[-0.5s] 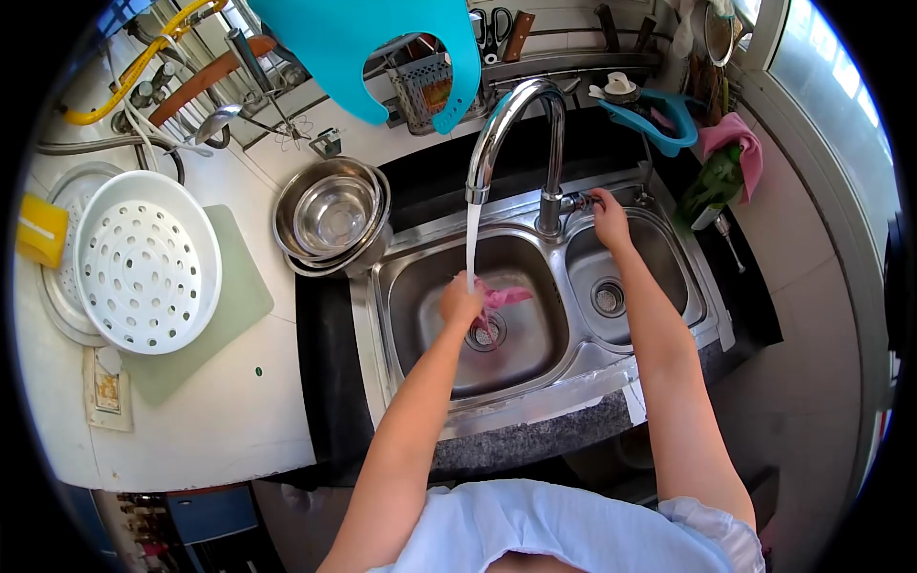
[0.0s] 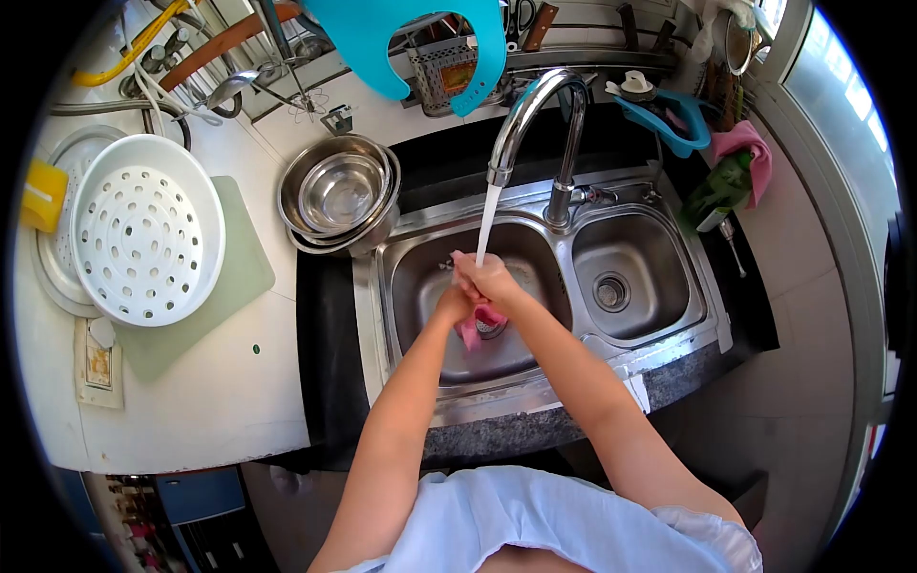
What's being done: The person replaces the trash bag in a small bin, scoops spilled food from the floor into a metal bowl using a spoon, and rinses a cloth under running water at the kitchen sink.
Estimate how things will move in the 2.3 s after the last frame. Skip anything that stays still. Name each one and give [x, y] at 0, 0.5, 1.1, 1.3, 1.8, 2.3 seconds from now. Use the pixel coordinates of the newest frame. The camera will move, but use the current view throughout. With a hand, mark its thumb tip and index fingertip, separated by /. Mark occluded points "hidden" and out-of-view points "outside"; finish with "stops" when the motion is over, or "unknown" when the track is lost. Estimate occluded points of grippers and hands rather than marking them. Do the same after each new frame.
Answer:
wet pink cloth: [477, 321] [482, 315] [493, 309] [477, 312] [485, 313] [468, 294]
left hand: [476, 298]/[481, 288] [442, 297]/[447, 296] [467, 276]/[481, 278] [457, 290]/[471, 294] [475, 305]/[465, 290] [437, 284]/[446, 276]
right hand: [457, 265]/[454, 271] [465, 289]/[467, 288] [466, 280]/[472, 278] [462, 285]/[467, 284] [488, 263]/[481, 263] [492, 292]/[494, 288]

